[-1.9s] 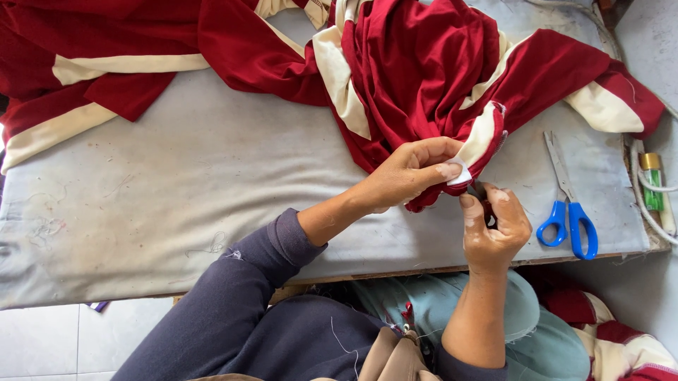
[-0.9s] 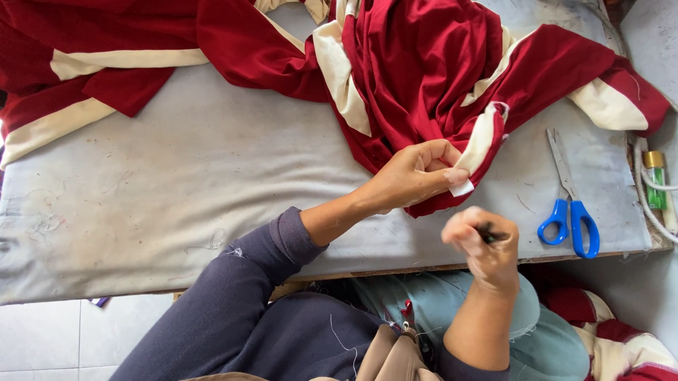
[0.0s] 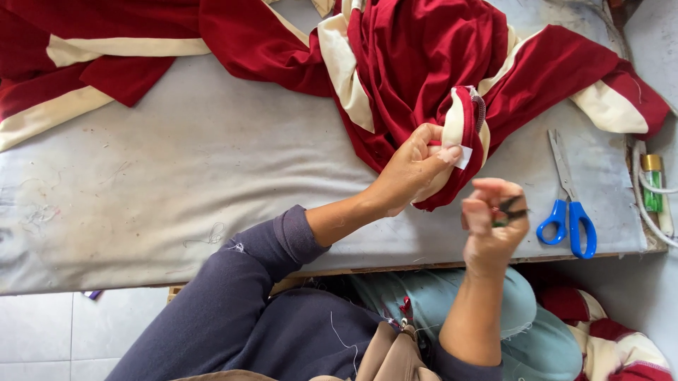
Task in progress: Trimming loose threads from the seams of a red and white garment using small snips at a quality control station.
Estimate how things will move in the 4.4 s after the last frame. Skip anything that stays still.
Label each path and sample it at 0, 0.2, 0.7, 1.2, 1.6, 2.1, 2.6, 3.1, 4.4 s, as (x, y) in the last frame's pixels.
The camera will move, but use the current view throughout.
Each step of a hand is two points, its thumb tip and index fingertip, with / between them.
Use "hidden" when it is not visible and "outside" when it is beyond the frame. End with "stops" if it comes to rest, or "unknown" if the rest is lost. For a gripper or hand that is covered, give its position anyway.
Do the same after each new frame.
small black thread snips: (506, 213) (497, 207) (495, 206) (478, 198) (490, 204) (506, 207) (497, 209) (459, 238) (475, 204)
left hand: (451, 152)/(452, 140) (469, 169)/(468, 155) (461, 159)/(460, 152) (467, 164)/(465, 157) (473, 172)/(472, 165) (466, 171)/(466, 168) (469, 172)/(469, 163) (465, 162)/(464, 155) (464, 164)/(461, 155)
right hand: (464, 192)/(474, 194) (470, 183)/(470, 187) (511, 204)/(475, 193) (462, 194)/(467, 193) (470, 192)/(479, 189) (481, 198)/(471, 204) (470, 191)/(473, 192) (461, 238)/(429, 225) (457, 195)/(467, 194)

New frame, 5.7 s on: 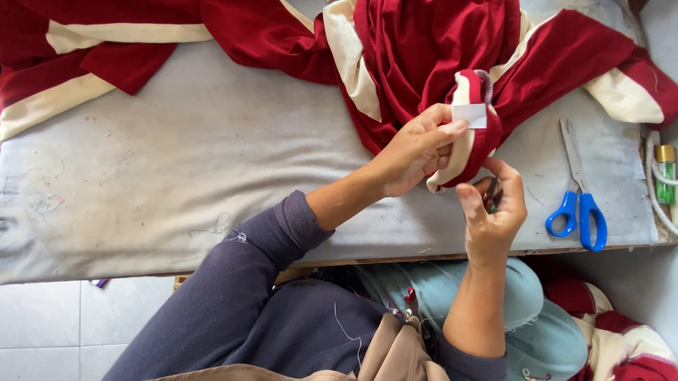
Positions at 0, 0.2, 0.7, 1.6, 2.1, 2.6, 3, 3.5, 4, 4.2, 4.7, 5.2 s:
red and white garment: (456, 79) (456, 85) (448, 78) (445, 79) (444, 69) (447, 60) (448, 61) (445, 57) (445, 62) (447, 62) (445, 70) (447, 68)
small black thread snips: (492, 196) (504, 186) (498, 181) (407, 227) (575, 95) (519, 100) (572, 114) (563, 124) (560, 127) (546, 127) (532, 131) (544, 147)
left hand: (461, 127)/(466, 118) (471, 141)/(481, 124) (404, 83)/(399, 92) (397, 80)/(389, 87) (397, 78)/(395, 83) (405, 89)/(402, 99) (408, 89)/(405, 98) (406, 89)/(406, 96) (438, 123)/(456, 99) (445, 142)/(469, 113) (445, 106)/(456, 91) (453, 126)/(463, 98)
right hand: (469, 176)/(482, 168) (477, 166)/(477, 175) (471, 165)/(459, 159) (385, 224)/(394, 237) (534, 84)/(524, 98) (489, 93)/(498, 89) (538, 93)/(517, 113) (524, 124)/(529, 134) (533, 108)/(511, 118) (522, 113)/(499, 120) (512, 116)/(491, 115) (512, 116)/(507, 120)

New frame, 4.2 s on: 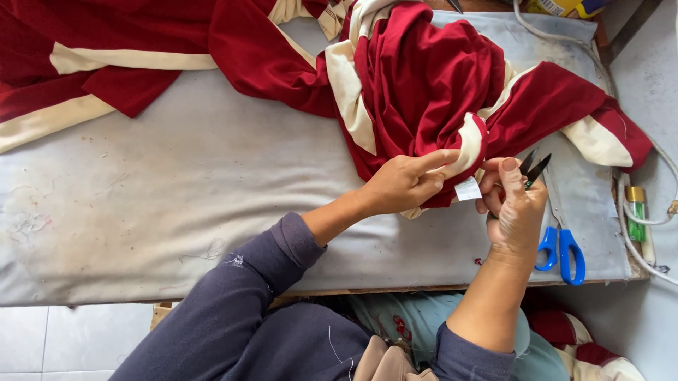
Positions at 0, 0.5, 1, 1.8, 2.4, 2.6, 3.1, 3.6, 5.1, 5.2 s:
small black thread snips: (529, 175) (516, 177) (527, 193) (521, 191) (501, 184) (497, 183) (516, 183) (483, 169) (470, 178) (470, 178)
left hand: (436, 181)/(459, 156) (437, 149)/(448, 136) (444, 168)/(454, 143) (445, 175)/(461, 161) (450, 167)/(455, 157) (453, 169)/(458, 159) (450, 173)/(455, 161) (448, 163)/(454, 154) (441, 169)/(449, 153) (442, 169)/(448, 153)
right hand: (507, 160)/(487, 164) (499, 163)/(479, 159) (498, 163)/(494, 165) (493, 169)/(490, 173) (478, 163)/(467, 167) (464, 165)/(466, 167) (475, 177)/(474, 180) (484, 169)/(463, 168) (458, 170)/(464, 172) (459, 170)/(464, 172)

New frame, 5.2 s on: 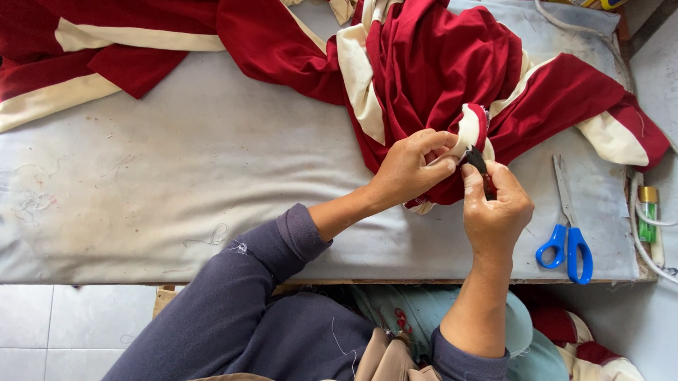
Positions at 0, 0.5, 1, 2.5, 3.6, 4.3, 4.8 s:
red and white garment: (450, 106) (449, 105) (449, 106) (460, 98) (469, 99) (462, 100) (463, 101)
small black thread snips: (481, 171) (519, 177) (493, 176) (528, 180) (569, 189) (512, 172) (494, 173)
left hand: (452, 161)/(460, 145) (449, 140)/(454, 134) (409, 104)/(414, 106) (421, 88)/(443, 97) (394, 78)/(403, 60) (399, 90)/(405, 68) (404, 87)/(418, 73)
right hand: (470, 163)/(475, 165) (502, 160)/(495, 165) (466, 163)/(458, 167) (510, 163)/(491, 173) (541, 177)/(554, 176) (490, 173)/(490, 157) (470, 169)/(473, 159)

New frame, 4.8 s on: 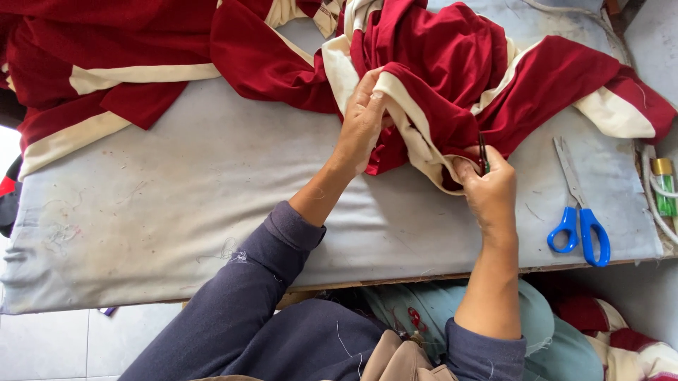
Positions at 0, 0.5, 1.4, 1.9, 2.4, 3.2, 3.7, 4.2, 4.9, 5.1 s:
red and white garment: (443, 93) (449, 97) (445, 98) (446, 96) (446, 98) (447, 100) (447, 100) (444, 102) (447, 106) (447, 107)
small black thread snips: (484, 159) (569, 169) (583, 176) (582, 173) (566, 167) (484, 173) (527, 178) (521, 162) (586, 177) (587, 177)
left hand: (384, 87)/(396, 72) (381, 84)/(382, 96) (392, 93)/(405, 99) (397, 115)/(410, 115) (424, 143)/(433, 139) (442, 147)/(452, 148) (442, 144)/(452, 149) (441, 161)/(456, 148) (439, 187)/(433, 193) (444, 179)/(445, 184)
right hand: (460, 158)/(463, 148) (535, 156)/(540, 165) (563, 159)/(553, 175) (559, 158)/(551, 173) (545, 155)/(544, 179) (452, 154)/(459, 146) (497, 167)/(479, 182) (498, 148)/(498, 154) (563, 157)/(550, 166) (564, 153)/(560, 156)

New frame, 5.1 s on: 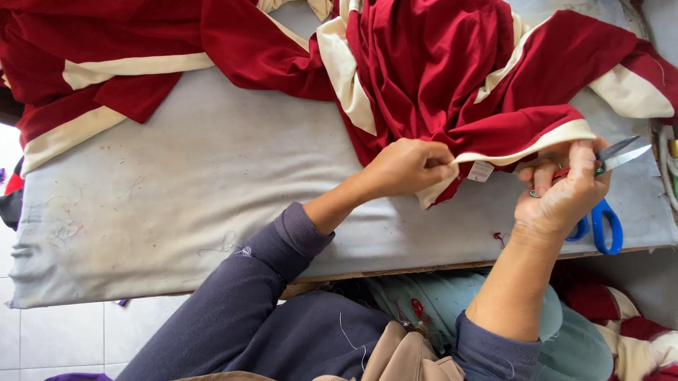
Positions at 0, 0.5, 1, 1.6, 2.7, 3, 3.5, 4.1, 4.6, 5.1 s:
small black thread snips: (601, 164) (508, 160) (516, 157) (485, 156) (502, 166) (485, 170) (473, 176) (534, 163) (580, 202) (546, 153)
left hand: (447, 169)/(448, 174) (456, 143)/(459, 142) (453, 140)/(454, 131) (438, 119)/(439, 113) (445, 128)/(448, 123) (438, 119)/(442, 113) (440, 132)/(448, 122) (446, 135)/(455, 131) (449, 145)/(456, 134) (424, 185)/(458, 154)
right hand: (576, 139)/(571, 142) (464, 151)/(478, 139) (479, 148)/(475, 153) (469, 154)/(466, 150) (469, 152)/(473, 159) (454, 159)/(456, 170) (446, 159)/(444, 158) (503, 148)/(498, 140) (567, 180)/(523, 204) (531, 158)/(524, 155)

